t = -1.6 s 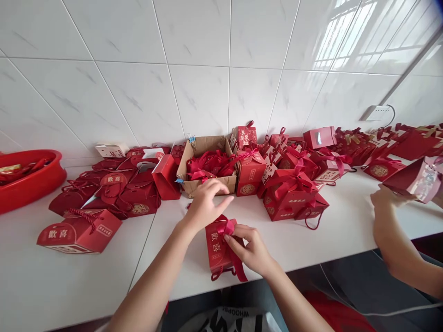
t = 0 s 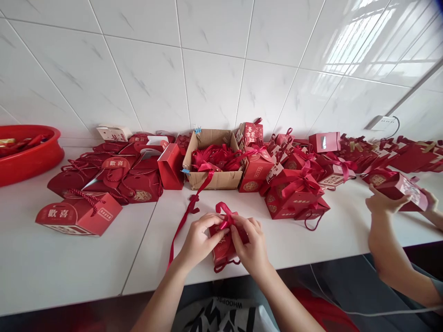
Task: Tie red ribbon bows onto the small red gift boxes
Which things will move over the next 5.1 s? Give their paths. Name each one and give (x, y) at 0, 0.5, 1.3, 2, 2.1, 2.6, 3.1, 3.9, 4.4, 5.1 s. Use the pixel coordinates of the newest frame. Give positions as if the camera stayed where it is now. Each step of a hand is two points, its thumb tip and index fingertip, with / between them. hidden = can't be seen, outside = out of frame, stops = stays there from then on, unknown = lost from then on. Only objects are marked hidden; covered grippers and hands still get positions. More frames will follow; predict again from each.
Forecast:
red satin bow ribbon: (225, 219) (224, 225) (229, 224) (234, 229) (234, 228) (231, 234) (230, 241) (221, 249) stops
left hand: (225, 228)/(226, 229) (222, 229)/(224, 230) (225, 225)/(228, 227) (226, 234)/(229, 236) (226, 236)/(229, 238) (223, 234)/(228, 238) (225, 234)/(227, 238) (224, 227)/(226, 232) (226, 232)/(228, 240) (222, 235)/(229, 231)
right hand: (235, 228)/(229, 220) (231, 234)/(227, 227) (231, 229)/(227, 233) (233, 237)/(230, 245) (234, 239)/(230, 250) (244, 229)/(238, 228) (236, 231)/(228, 223) (235, 242)/(220, 250) stops

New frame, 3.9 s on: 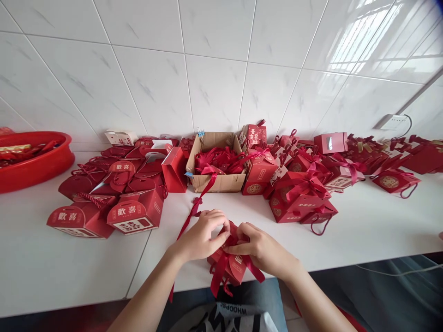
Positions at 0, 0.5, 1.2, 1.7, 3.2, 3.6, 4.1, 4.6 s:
red satin bow ribbon: (225, 254) (226, 254) (226, 254) (226, 254) (230, 253) (233, 249) (234, 247) (236, 246)
left hand: (227, 231)/(230, 236) (229, 236)/(232, 244) (225, 239)/(232, 235) (220, 244)/(224, 243) (236, 236)/(221, 239) (237, 236)/(221, 245) (237, 240)/(220, 244) (236, 240)/(229, 243)
right hand: (238, 247)/(223, 254) (237, 247)/(223, 252) (237, 248)/(223, 251) (238, 246)/(224, 251) (239, 246)/(227, 252) (245, 243)/(235, 250) (248, 236)/(249, 238) (249, 234)/(252, 238)

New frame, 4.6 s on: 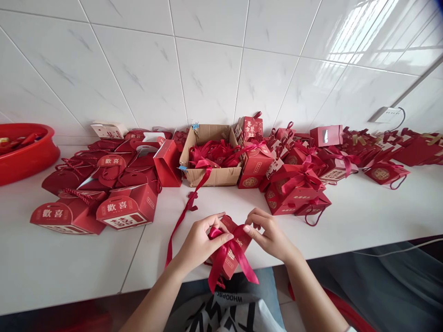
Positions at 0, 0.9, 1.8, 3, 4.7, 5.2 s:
small red gift box: (229, 249) (229, 249) (226, 251) (230, 247) hidden (331, 189)
red satin bow ribbon: (230, 239) (231, 236) (223, 241) (230, 238) hidden (340, 174)
left hand: (231, 233)/(224, 236) (231, 231)/(220, 235) (225, 214)/(225, 232) (205, 274)/(208, 253) (217, 278)/(234, 279) (219, 278)/(236, 278)
right hand: (243, 227)/(246, 231) (242, 219)/(248, 228) (226, 236)/(227, 237) (234, 275)/(248, 232) unknown

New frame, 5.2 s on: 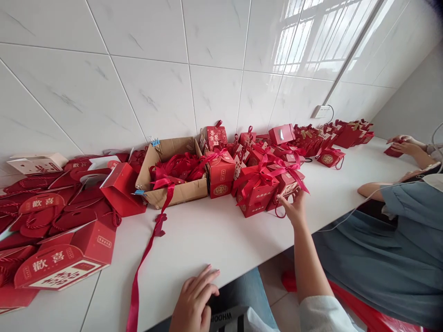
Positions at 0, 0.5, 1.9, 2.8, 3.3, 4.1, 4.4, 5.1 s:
long red satin ribbon: (149, 246) (149, 246) (162, 251) (190, 290) (228, 261) (223, 270) (229, 266) (224, 277)
small red gift box with rounded flaps: (68, 257) (68, 257) (68, 257) (68, 257) (65, 263) (137, 266) (186, 249) (188, 250)
left hand: (198, 308)/(217, 300) (198, 309)/(217, 299) (178, 298)/(177, 311) outside (64, 289)/(16, 294) (139, 283)/(97, 265) (189, 276)/(159, 243) unknown
right hand: (277, 194)/(294, 179) (275, 192)/(294, 176) (197, 292)/(189, 289) (253, 235)/(249, 242) (261, 234)/(257, 234) (259, 236)/(255, 230) (244, 267)/(236, 281) outside

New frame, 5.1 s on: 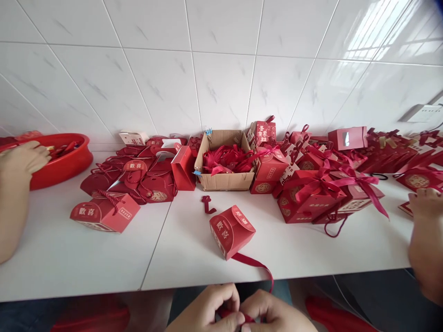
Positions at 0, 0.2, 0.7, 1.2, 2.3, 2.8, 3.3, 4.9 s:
long red satin ribbon: (264, 268) (264, 268) (253, 250) (250, 214) (257, 216) stops
white printed card: hidden hidden hidden hidden hidden hidden (227, 126) (253, 170)
plain red tapered box: (183, 169) (183, 169) (183, 169) (183, 169) (183, 169) (183, 169) (183, 169) (155, 138)
right hand: outside (263, 320)/outside (316, 231)/(310, 229) (257, 224)/(261, 210) (287, 229)/(284, 227) (288, 228)/(284, 227) (290, 220)/(286, 217) (258, 173)/(258, 159)

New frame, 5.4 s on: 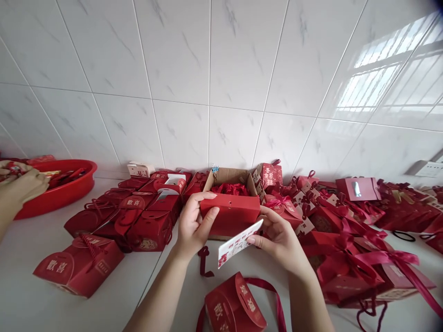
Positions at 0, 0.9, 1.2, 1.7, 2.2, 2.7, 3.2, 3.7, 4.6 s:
white printed card: (239, 243) (265, 209) (236, 217) (235, 216) (235, 219) (238, 220) (238, 217) (238, 218) (260, 235)
plain red tapered box: (230, 213) (229, 222) (233, 231) (235, 234) (233, 239) (236, 240) (234, 232) (235, 231) (255, 253)
dark red strap handle: (204, 262) (204, 262) (204, 262) (204, 262) (204, 262) (204, 262) (204, 262) (208, 262) (257, 306)
left hand: (215, 207)/(213, 196) (220, 209)/(223, 193) (215, 206)/(224, 192) (231, 211)/(231, 197) (234, 217)/(233, 199) (236, 218)/(234, 203) (219, 210)/(211, 198) (209, 252)/(205, 249) (236, 259)/(224, 264)
right hand: (249, 236)/(248, 207) (275, 221)/(290, 203) (254, 217)/(257, 200) (246, 221)/(252, 201) (245, 221)/(245, 202) (245, 220)/(250, 202) (239, 217)/(248, 206) (241, 219)/(251, 212) (267, 234)/(277, 228)

